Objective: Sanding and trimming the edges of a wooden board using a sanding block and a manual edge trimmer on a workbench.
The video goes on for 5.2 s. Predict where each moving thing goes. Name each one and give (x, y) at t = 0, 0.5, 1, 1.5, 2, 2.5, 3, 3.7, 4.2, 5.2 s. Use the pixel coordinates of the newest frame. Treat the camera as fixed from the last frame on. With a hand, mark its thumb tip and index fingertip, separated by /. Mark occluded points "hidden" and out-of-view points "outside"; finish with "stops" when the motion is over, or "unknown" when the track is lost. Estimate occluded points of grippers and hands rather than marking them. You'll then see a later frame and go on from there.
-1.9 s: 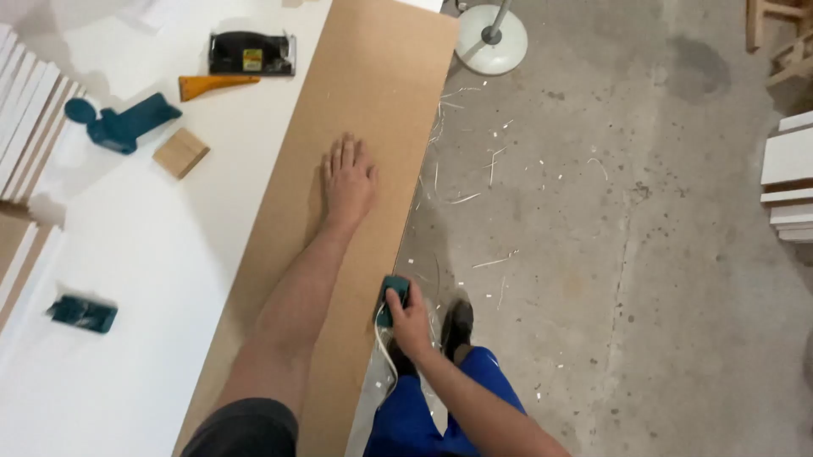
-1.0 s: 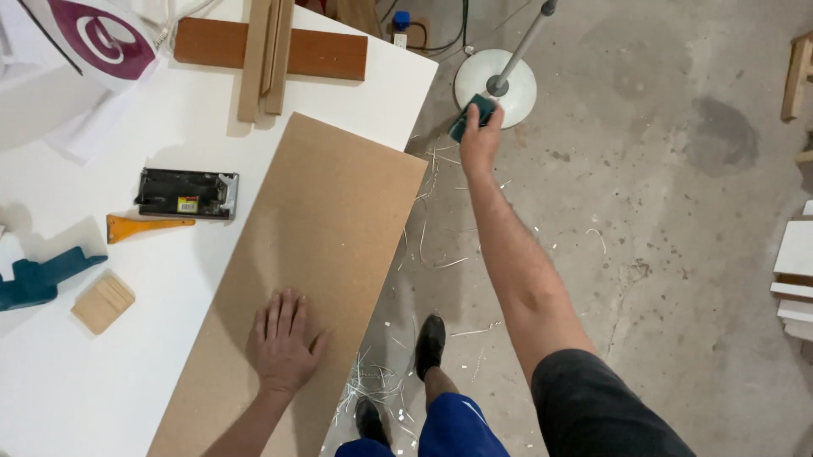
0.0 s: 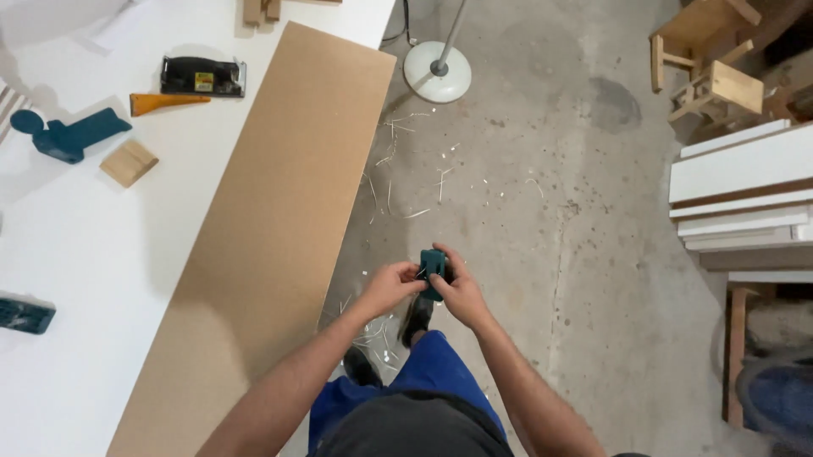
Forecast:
teal manual edge trimmer: (433, 273) (467, 400) outside outside (301, 398) (344, 239) (341, 236) (370, 144) outside (336, 7)
black sanding block with yellow label: (203, 77) (203, 77) (203, 77) (203, 77) (203, 77) (203, 77) (203, 77) (203, 77) (203, 77) (304, 49)
left hand: (429, 286)/(424, 270) (392, 322)/(385, 275) (246, 392)/(227, 365) (247, 398)/(224, 370) (247, 398)/(225, 366) (246, 398)/(225, 366) (247, 342)/(235, 324) (315, 152)/(301, 135) (315, 142)/(300, 123) (320, 146)/(300, 128)
right hand: (432, 275)/(436, 243) (467, 399)/(476, 365) outside outside (302, 385)/(309, 384) (344, 225)/(350, 228) (345, 224)/(348, 225) (373, 134)/(376, 144) outside (301, 30)/(292, 42)

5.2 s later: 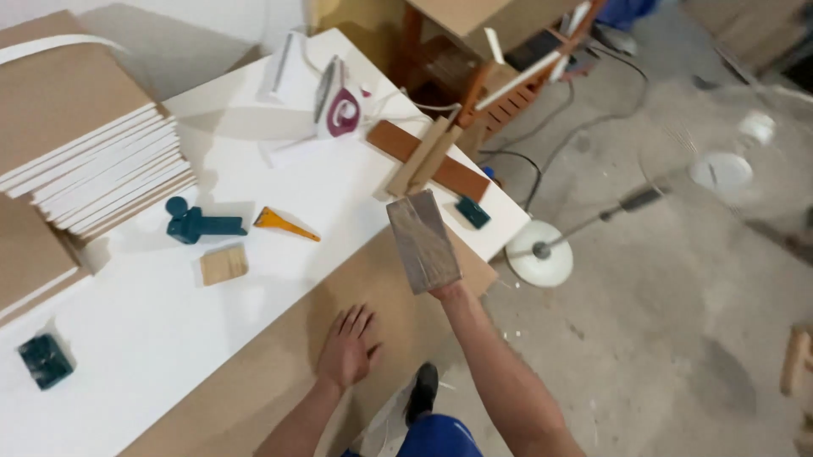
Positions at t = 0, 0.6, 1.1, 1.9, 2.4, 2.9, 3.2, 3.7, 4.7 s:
black sanding block with yellow label: (423, 241) outside outside outside outside outside outside outside outside
left hand: (383, 342)/(376, 315) outside/(254, 423) outside outside outside outside outside outside (331, 347)/(317, 302)
right hand: (429, 232)/(417, 230) outside/(446, 456) outside outside outside outside outside outside outside

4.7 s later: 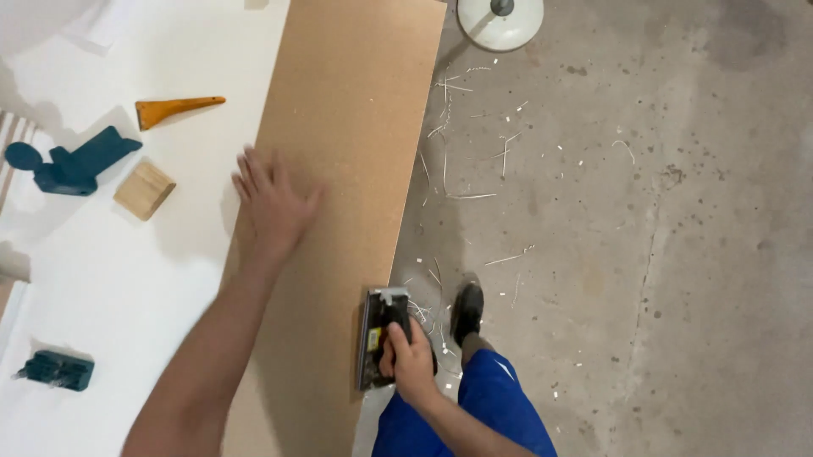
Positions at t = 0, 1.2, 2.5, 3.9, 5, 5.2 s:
black sanding block with yellow label: (382, 338) (433, 111) (443, 60) (417, 329) (215, 28) (215, 28)
orange scraper: (173, 109) (173, 109) (173, 109) (173, 109) (170, 104) (205, 70)
left hand: (323, 185)/(275, 151) (341, 140)/(287, 113) (342, 147)/(288, 117) (330, 153)/(288, 127) (373, 267)/(352, 256) (383, 295)/(353, 263)
right hand: (391, 325)/(389, 335) (446, 92)/(445, 108) (452, 36)/(449, 52) (421, 324)/(427, 334) (202, 111)/(182, 98) (236, 72)/(230, 65)

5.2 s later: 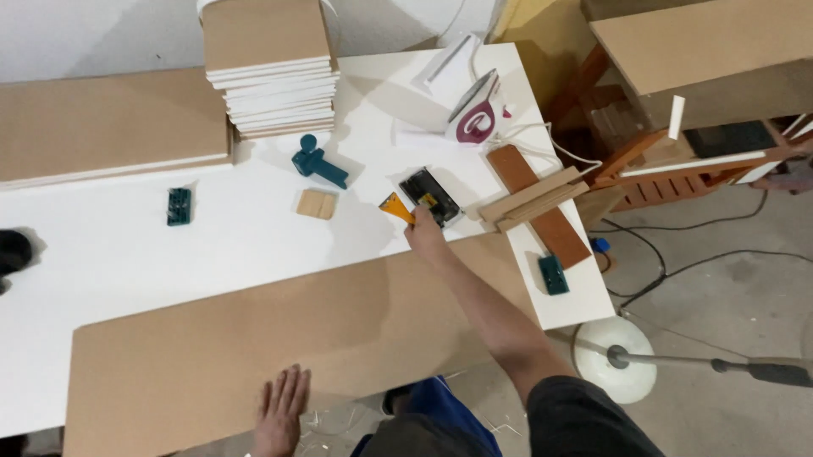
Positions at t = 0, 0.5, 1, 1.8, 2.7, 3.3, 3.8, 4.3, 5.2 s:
orange scraper: (399, 211) (581, 358) (548, 335) (521, 336) (406, 372) (353, 384) (335, 388) (317, 397) (327, 395)
wooden drawer with red strip: hidden outside outside outside outside outside outside (50, 446) hidden
left hand: (289, 406)/(304, 372) (313, 416)/(283, 368) (385, 378)/(336, 354) (389, 376)/(337, 354) outside outside outside (188, 444)/(180, 453) outside/(114, 451)
right hand: (410, 224)/(413, 219) (577, 366)/(570, 336) (546, 345)/(528, 329) (517, 348)/(501, 331) (405, 377)/(390, 360) (353, 391)/(341, 373) (337, 398)/(328, 375) (319, 407)/(310, 380) (329, 411)/(325, 384)

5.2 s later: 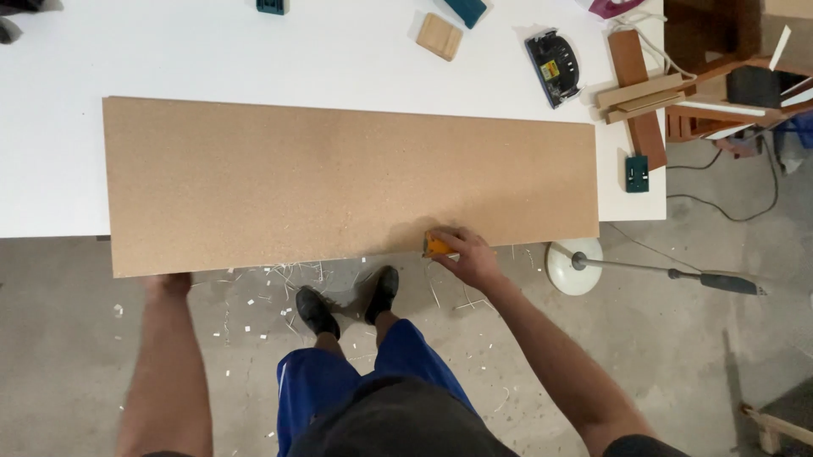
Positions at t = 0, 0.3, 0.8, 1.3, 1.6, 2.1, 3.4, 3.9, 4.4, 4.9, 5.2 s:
orange scraper: (441, 245) (431, 248) (392, 244) (333, 248) (289, 249) (226, 259) (158, 268) (194, 301) (236, 321) (312, 332) (406, 331)
left hand: (149, 284)/(148, 276) (91, 216)/(76, 197) (160, 230)/(131, 181) (161, 229)/(132, 177) (162, 226)/(134, 176) (132, 214)/(137, 188) (117, 220)/(137, 189) (123, 293)/(136, 287) (114, 329)/(112, 338) (163, 310)/(154, 263) (136, 322)/(125, 322)
right hand: (433, 260)/(432, 235) (426, 262)/(423, 239) (386, 258)/(381, 236) (323, 265)/(319, 239) (279, 269)/(274, 242) (207, 278)/(200, 249) (126, 288)/(121, 255) (176, 320)/(181, 290) (224, 335)/(231, 313) (303, 340)/(314, 328) (408, 348)/(408, 340)

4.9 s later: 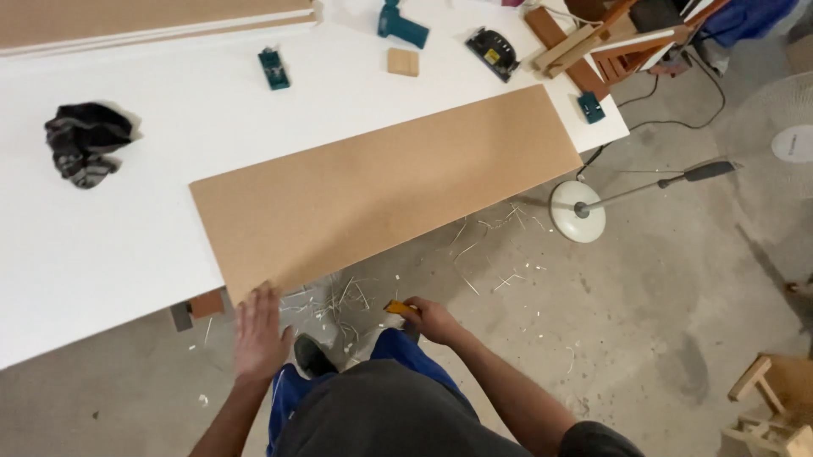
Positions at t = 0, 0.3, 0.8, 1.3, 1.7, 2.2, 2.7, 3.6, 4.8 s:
black sanding block with yellow label: (493, 53) (493, 53) (493, 53) (495, 40) (561, 57) (596, 206) (500, 321) (265, 316) (299, 286)
orange scraper: (403, 310) (475, 281) (481, 123) (429, 67) (429, 67) (429, 67) (429, 67) hidden hidden
left hand: (289, 326)/(273, 288) (258, 360)/(247, 366) (375, 232)/(325, 216) (366, 175)/(330, 143) (375, 161)/(355, 131) (372, 177)/(357, 141) (326, 233)/(340, 194) stops
right hand: (402, 311)/(404, 304) (485, 288)/(481, 285) (493, 138)/(490, 141) (479, 48)/(485, 28) (574, 50)/(558, 54) (612, 201)/(605, 213) (512, 325)/(509, 318) (288, 322)/(276, 316) (317, 290)/(300, 293)

